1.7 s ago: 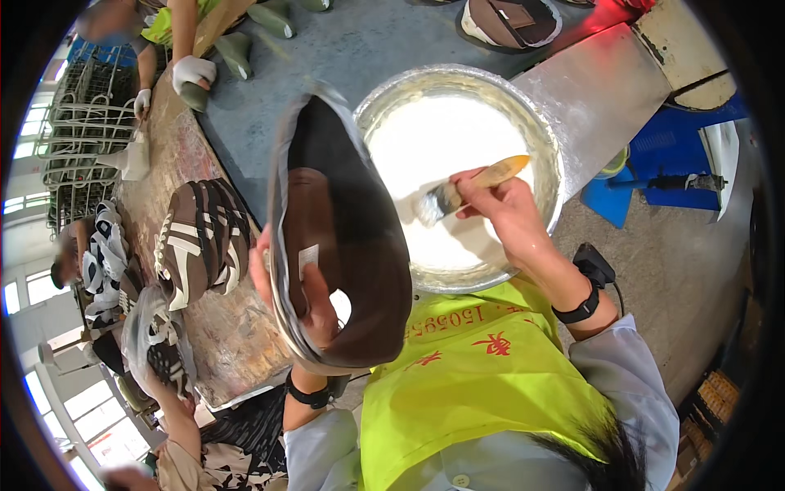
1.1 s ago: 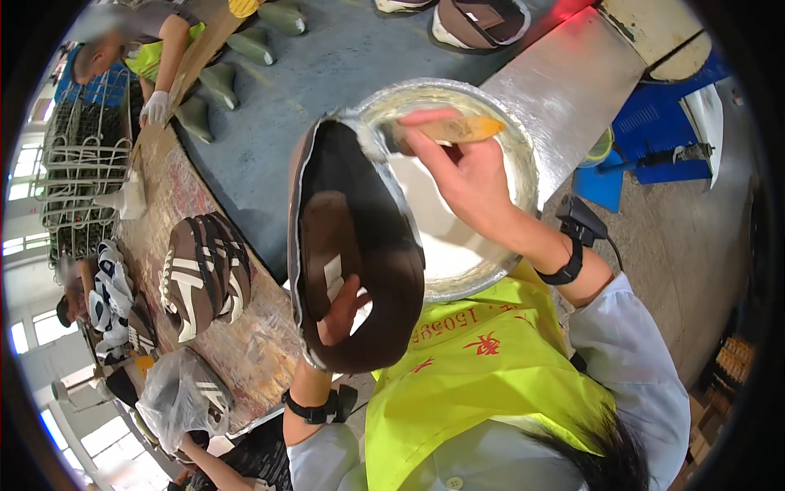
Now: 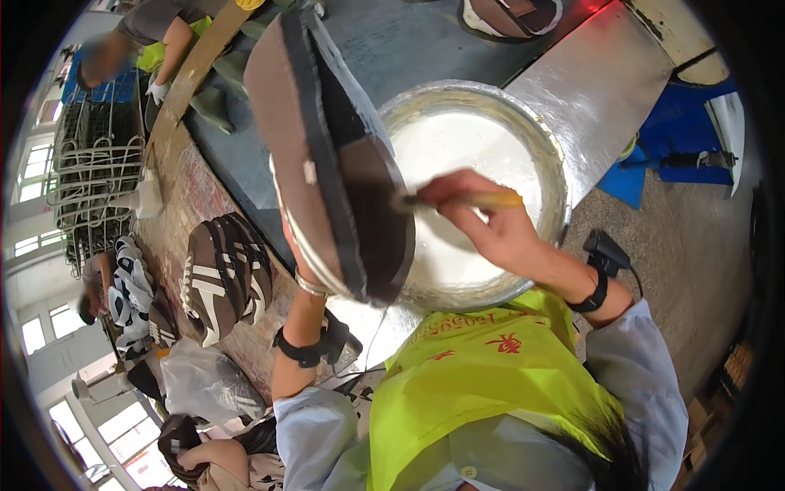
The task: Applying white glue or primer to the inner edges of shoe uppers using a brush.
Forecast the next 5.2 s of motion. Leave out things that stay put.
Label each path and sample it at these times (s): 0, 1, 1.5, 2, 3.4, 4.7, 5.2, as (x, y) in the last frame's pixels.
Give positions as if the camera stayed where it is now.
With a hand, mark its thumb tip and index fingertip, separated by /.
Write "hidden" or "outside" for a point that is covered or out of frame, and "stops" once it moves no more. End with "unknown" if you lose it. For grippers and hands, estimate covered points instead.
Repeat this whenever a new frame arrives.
wooden-handled glue brush: (460, 199) (490, 122) (504, 157) (529, 196) (442, 175) (454, 122) (458, 210)
brown shoe upper with white stripes: (331, 166) (356, 37) (368, 12) stops
brown shoe upper with white stripes: (211, 282) (211, 282) (210, 288) (172, 310) (391, 277) (376, 254) (354, 215)
left hand: (292, 196)/(308, 175) (343, 64)/(343, 59) (196, 292)/(183, 255) (174, 353)/(152, 336) (352, 270)/(358, 253) (380, 303)/(374, 280) (343, 253)/(334, 240)
right hand: (444, 212)/(430, 199) (494, 115)/(485, 112) (515, 153)/(500, 142) (525, 193)/(512, 182) (432, 194)/(421, 186) (456, 112)/(436, 109) (444, 216)/(438, 209)

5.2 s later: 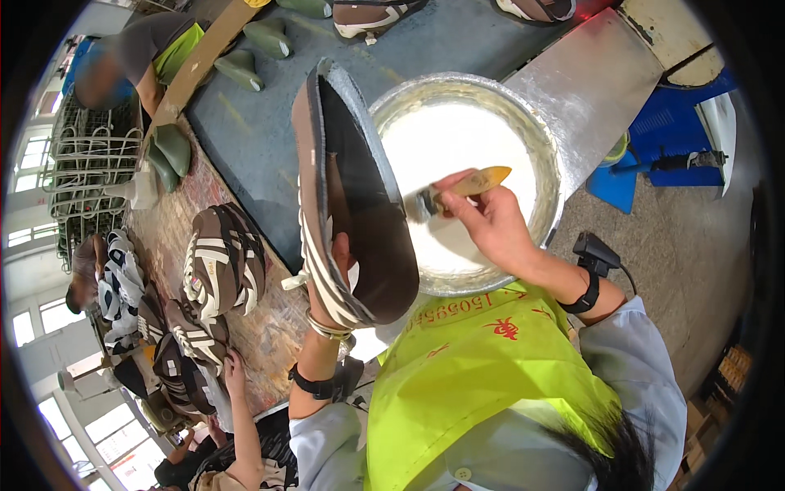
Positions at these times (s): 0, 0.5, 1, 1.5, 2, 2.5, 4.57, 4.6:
wooden-handled glue brush: (459, 191) (465, 179) (442, 174) (441, 197) (463, 122) (541, 134) (448, 167) (452, 165)
brown shoe upper with white stripes: (353, 203) (359, 193) (334, 192) (334, 186) (343, 106) outside (455, 21) (455, 21)
brown shoe upper with white stripes: (215, 261) (215, 261) (215, 261) (215, 261) (215, 261) (215, 261) (327, 294) (330, 292)
left hand: (341, 239)/(332, 228) (313, 232)/(328, 215) (304, 221)/(319, 200) (297, 194)/(282, 174) (311, 160)/(318, 158) (416, 42)/(428, 43) (309, 313)/(293, 295) (313, 306)/(299, 288)
right hand: (446, 197)/(439, 191) (453, 186)/(447, 174) (435, 201)/(424, 190) (435, 215)/(422, 210) (448, 130)/(445, 119) (535, 140)/(531, 124) (443, 173)/(445, 167) (447, 173)/(449, 167)

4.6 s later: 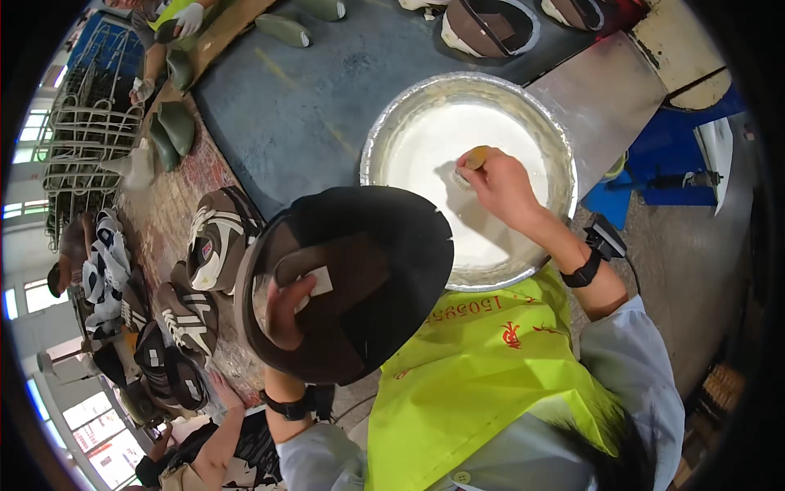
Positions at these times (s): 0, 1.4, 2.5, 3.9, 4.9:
wooden-handled glue brush: (471, 163) (479, 177) (477, 206) (488, 120) (506, 136)
brown shoe upper with white stripes: (343, 282) (319, 219) (362, 186) (324, 95) (398, 24)
left hand: (322, 297)/(309, 277) (335, 279)/(322, 257) (350, 228)/(339, 207) (327, 130)/(317, 114) (195, 256)/(194, 217)
right hand: (467, 170)/(468, 165) (471, 183)/(473, 176) (465, 215)/(457, 206) (477, 122)/(468, 115) (511, 131)/(498, 122)

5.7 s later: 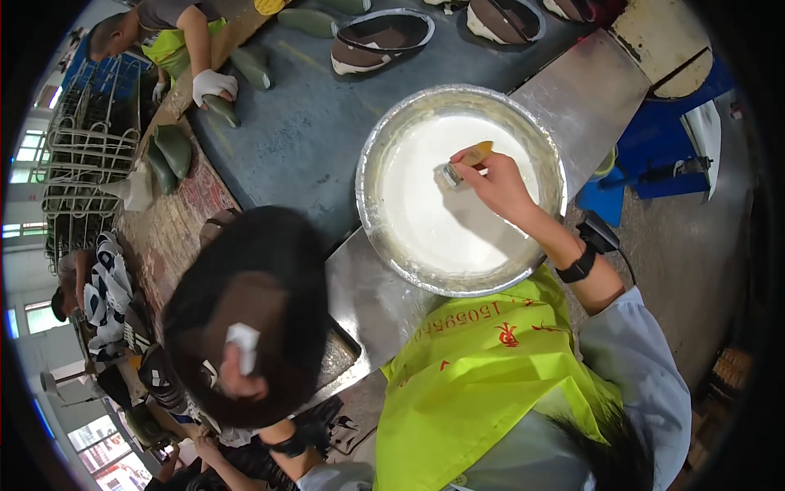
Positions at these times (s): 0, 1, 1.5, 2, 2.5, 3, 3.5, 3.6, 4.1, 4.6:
wooden-handled glue brush: (462, 164) (476, 193) (471, 195) (462, 131) (451, 229) (473, 160) (544, 149) (540, 148) (521, 162) (515, 184)
brown shoe upper with white stripes: (245, 317) (340, 258) (319, 238) (377, 239) (323, 205) (279, 132) (463, 72) (464, 68) (485, 49) (485, 49)
brown shoe upper with white stripes: (218, 226) (218, 226) (218, 226) (218, 226) (218, 226) (218, 226) (218, 226) (218, 226) (218, 253) (178, 330)
left hand: (253, 361)/(229, 348) (294, 261)/(307, 257) (335, 274)/(312, 256) (371, 283)/(364, 261) (335, 240)/(317, 214) (310, 160)/(286, 148) (418, 65)/(425, 65) (409, 66)/(414, 65) (236, 274)/(226, 229) (193, 321)/(173, 292)
right hand: (462, 167)/(457, 161) (468, 202)/(461, 195) (469, 195)/(457, 192) (450, 136)/(440, 129) (444, 241)/(431, 236) (471, 162)/(458, 154) (543, 146)/(531, 140) (540, 145)/(528, 139) (526, 156)/(512, 149) (517, 180)/(503, 169)

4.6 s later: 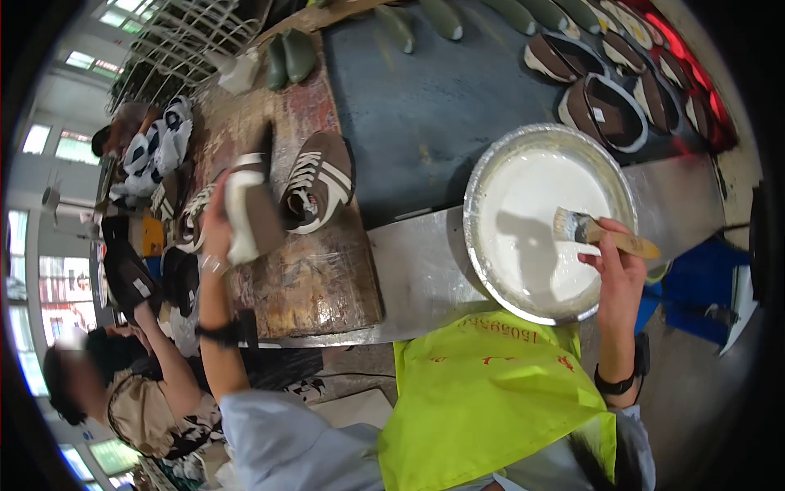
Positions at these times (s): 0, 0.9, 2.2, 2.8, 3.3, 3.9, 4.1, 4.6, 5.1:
wooden-handled glue brush: (605, 236) (561, 202) (567, 214) (545, 242) (551, 240) (563, 209) (573, 207) (555, 221) (603, 191)
brown shoe upper with white stripes: (249, 203) (467, 271) (445, 219) (469, 189) (458, 171) (418, 155) (424, 150) (462, 124) (488, 78)
left hand: (241, 211)/(236, 175) (443, 249)/(454, 248) (434, 265)/(436, 244) (440, 221)/(438, 198) (405, 176)/(416, 165) (437, 198)/(435, 170) (439, 198)/(434, 169) (425, 144)/(417, 118) (473, 84)/(475, 78)
right hand: (608, 233)/(600, 219) (552, 208)/(545, 202) (562, 211)/(554, 203) (542, 241)/(536, 238) (542, 244)/(535, 237) (553, 212)/(553, 198) (558, 206)/(566, 192) (545, 226)/(540, 217) (604, 192)/(598, 180)

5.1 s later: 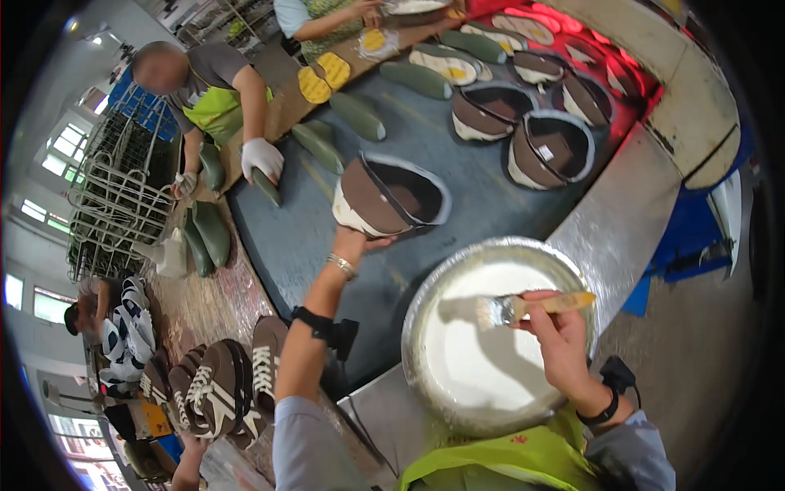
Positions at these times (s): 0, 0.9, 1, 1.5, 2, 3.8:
wooden-handled glue brush: (534, 307) (527, 331) (526, 334) (529, 362) (500, 332) (525, 326)
brown shoe upper with white stripes: (390, 196) (398, 147) stops
brown shoe upper with white stripes: (270, 362) (282, 358) (281, 358) (275, 388) (324, 408) (398, 375)
left hand: (375, 219)/(376, 208) (272, 397)/(275, 352) (275, 396)/(278, 353) (280, 418)/(264, 397) (311, 438)/(311, 420) (408, 417)/(403, 400)
right hand: (534, 308)/(525, 296) (536, 332)/(525, 316) (535, 336)/(523, 320) (535, 364)/(525, 349) (493, 338)/(489, 328) (513, 334)/(509, 325)

